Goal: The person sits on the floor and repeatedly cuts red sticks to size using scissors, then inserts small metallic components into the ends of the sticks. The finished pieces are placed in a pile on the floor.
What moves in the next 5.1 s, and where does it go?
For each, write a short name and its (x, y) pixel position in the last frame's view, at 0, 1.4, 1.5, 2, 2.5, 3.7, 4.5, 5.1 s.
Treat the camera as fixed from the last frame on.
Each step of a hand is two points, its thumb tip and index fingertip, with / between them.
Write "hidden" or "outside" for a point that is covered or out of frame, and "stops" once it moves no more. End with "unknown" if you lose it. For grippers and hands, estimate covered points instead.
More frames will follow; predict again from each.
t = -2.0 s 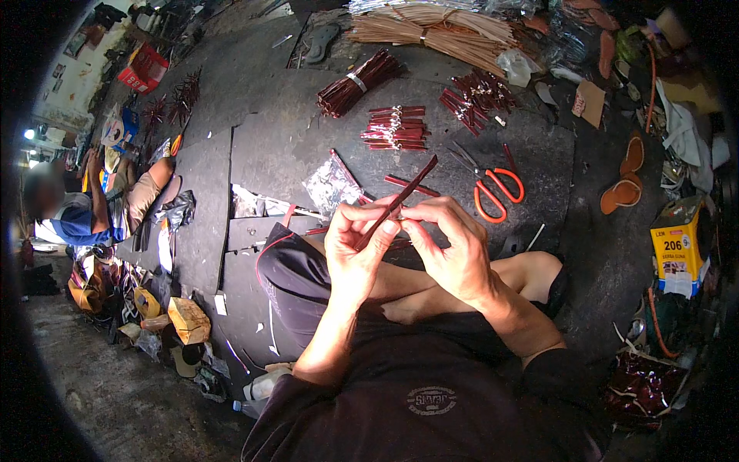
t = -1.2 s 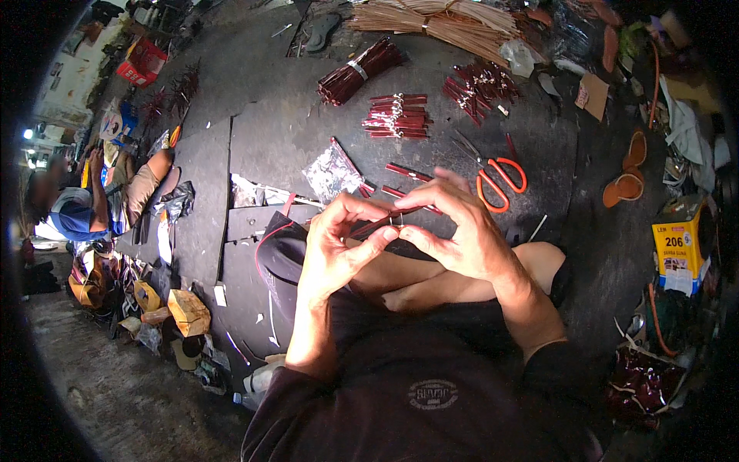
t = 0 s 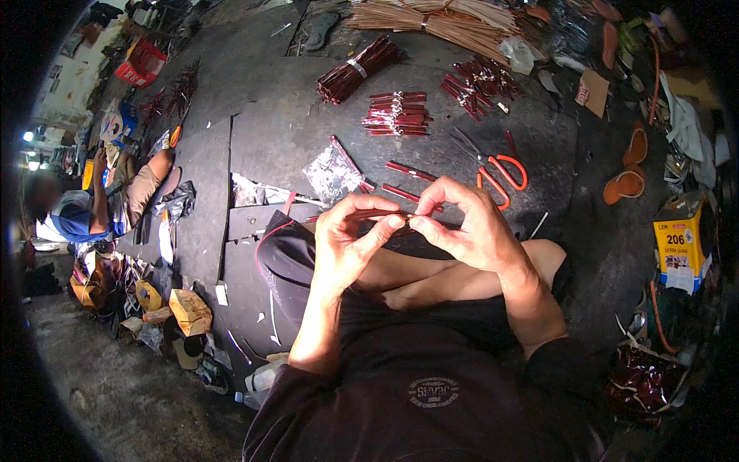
dark red strip: (398, 215) (392, 186) (389, 187) (405, 200) (404, 202) (408, 203) (395, 197) (395, 197)
small metal buckle: (408, 221) (393, 189) (391, 191) (407, 203) (406, 204) hidden (396, 199) (391, 196)
left hand: (398, 221)/(392, 207) (367, 182)/(376, 180) (372, 188)/(376, 186) (392, 203)/(393, 194) (397, 206)/(397, 197) (404, 203)/(401, 196) (384, 196)/(389, 194) (391, 198)/(389, 193)
right hand: (416, 223)/(424, 211) (430, 193)/(425, 178) (428, 197)/(425, 179) (420, 209)/(415, 196) (416, 207)/(416, 203) (416, 210)/(416, 202) (408, 201)/(402, 202) (408, 207)/(407, 202)

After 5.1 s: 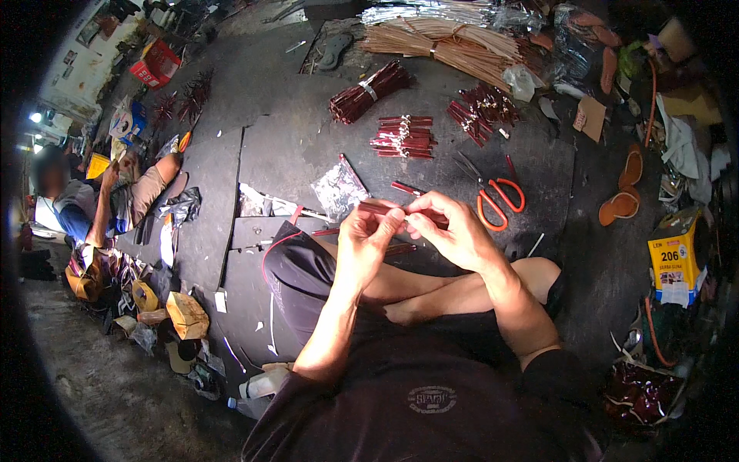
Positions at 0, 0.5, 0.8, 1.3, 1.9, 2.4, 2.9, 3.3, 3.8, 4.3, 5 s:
dark red strip: (403, 211) (395, 208) (398, 206) (398, 175) (397, 137) (404, 126) hidden hidden hidden hidden hidden
dark red strip: (414, 216) (414, 216) (414, 216) (414, 216) (414, 216) (414, 216) (414, 216) (414, 216) (417, 217) (424, 200) (424, 201)
small metal buckle: (399, 210) (395, 207) (398, 206) (398, 174) (397, 136) hidden hidden hidden hidden hidden hidden
left hand: (400, 212)/(397, 208) (385, 209)/(376, 191) (357, 206)/(362, 195) (369, 198)/(379, 195) (344, 184)/(343, 182) (356, 199)/(352, 200) (350, 196)/(348, 195) (384, 191)/(382, 189) (391, 208)/(391, 198) (400, 202)/(401, 192) (400, 188)/(392, 188)
right hand: (415, 221)/(414, 217) (427, 211)/(421, 208) (443, 198)/(434, 195) (423, 198)/(409, 195) (435, 142)/(428, 140) (426, 123)/(430, 121) (427, 201)/(433, 197) (441, 206)/(447, 196) (441, 198)/(444, 191) (445, 205)/(444, 212) (447, 210)/(449, 210)

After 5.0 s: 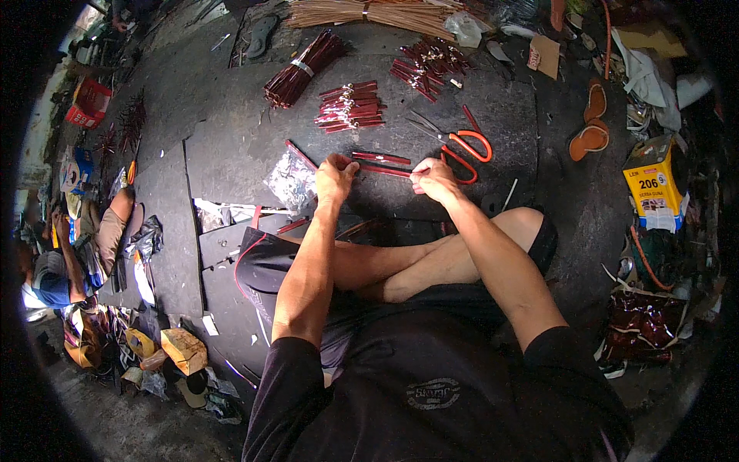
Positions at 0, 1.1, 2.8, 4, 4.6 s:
orange-handled scissors: (450, 143) (450, 143) (408, 193) (403, 170) (394, 163)
left hand: (357, 163)/(348, 164) (379, 199)/(367, 166) unknown
right hand: (411, 174)/(413, 173) (412, 168)/(417, 168) (431, 155)/(404, 221) (415, 126)/(408, 203) (400, 123)/(405, 196)

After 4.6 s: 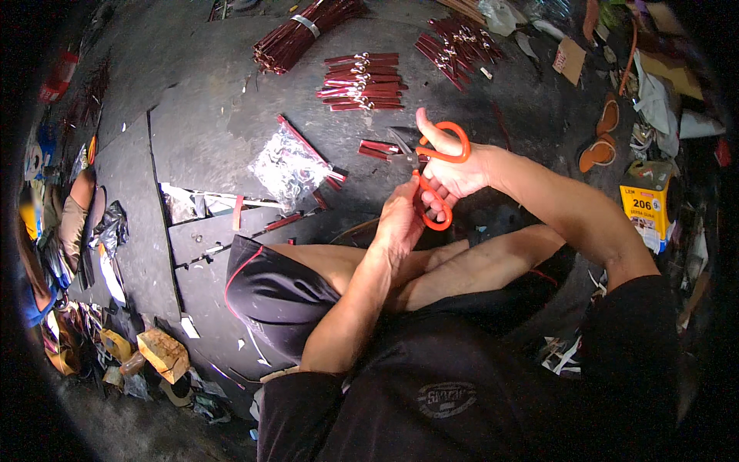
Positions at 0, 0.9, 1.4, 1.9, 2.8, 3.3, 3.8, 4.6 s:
orange-handled scissors: (425, 164) (454, 196) (442, 195) (441, 193) (438, 194) (437, 186) (436, 173) (448, 203)
left hand: (415, 176)/(430, 181) (373, 153)/(355, 164) (375, 153)/(357, 165) (378, 152)/(357, 164) (389, 159)/(358, 161) (382, 162)/(368, 165) (428, 184)/(437, 198) (372, 164)/(370, 166)
right hand: (430, 112)/(425, 198) (482, 159)/(443, 224) (469, 158)/(430, 226) (462, 154)/(430, 223) (460, 158)/(429, 225) (458, 135)/(429, 215) (449, 120)/(430, 206) (474, 165)/(437, 240)

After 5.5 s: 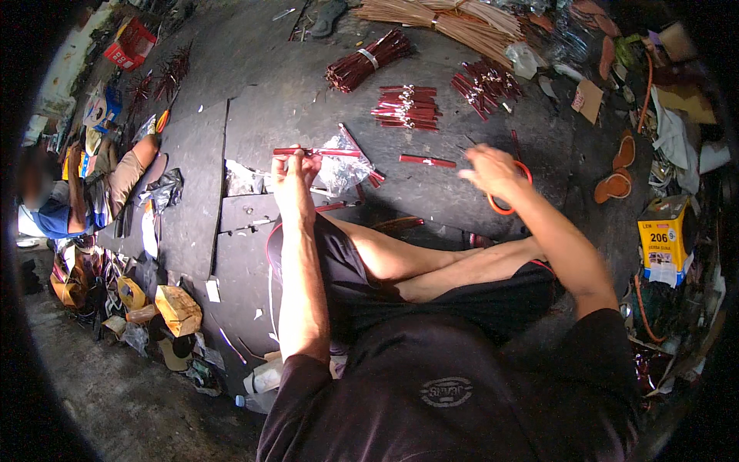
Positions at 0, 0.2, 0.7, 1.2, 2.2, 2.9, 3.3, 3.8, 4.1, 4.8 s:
dark red strip: (318, 151) (304, 153) (327, 151) (325, 155) (425, 214) (418, 232) (424, 231) (424, 215) (420, 202) (410, 174)
small metal buckle: hidden hidden hidden hidden (451, 193) (437, 211) (442, 206) (447, 198) (443, 190) (440, 195)
left hand: (298, 150)/(296, 149) (284, 158)/(283, 154) (309, 149)/(308, 143) (306, 145)/(314, 143) (428, 182)/(445, 191) (422, 203)/(439, 214) (429, 200)/(440, 214) (434, 195)/(440, 196) (432, 190)/(437, 189) (394, 177)/(397, 174)
right hand: (463, 174)/(472, 161) (362, 179)/(365, 173) (333, 159)/(335, 159) (345, 152)/(342, 153) (449, 209)/(455, 172) (450, 223)/(456, 206) (457, 217)/(460, 203) (474, 205)/(473, 182) (454, 200)/(458, 188) (458, 208)/(452, 198)

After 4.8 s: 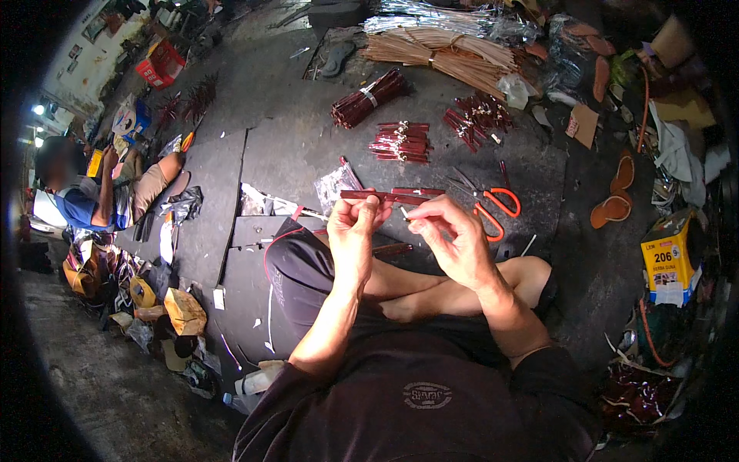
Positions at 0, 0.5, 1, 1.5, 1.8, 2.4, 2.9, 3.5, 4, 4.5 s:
dark red strip: (385, 196) (393, 204) (398, 211) (401, 208) (404, 207) stops
left hand: (370, 199)/(373, 196) (384, 208)/(385, 205) (400, 218)/(396, 204) (403, 222)/(398, 208) (405, 226)/(399, 213) (403, 218)/(396, 204) (402, 222)/(397, 203) (400, 222)/(391, 207) (396, 221)/(389, 212) (395, 222)/(387, 214)

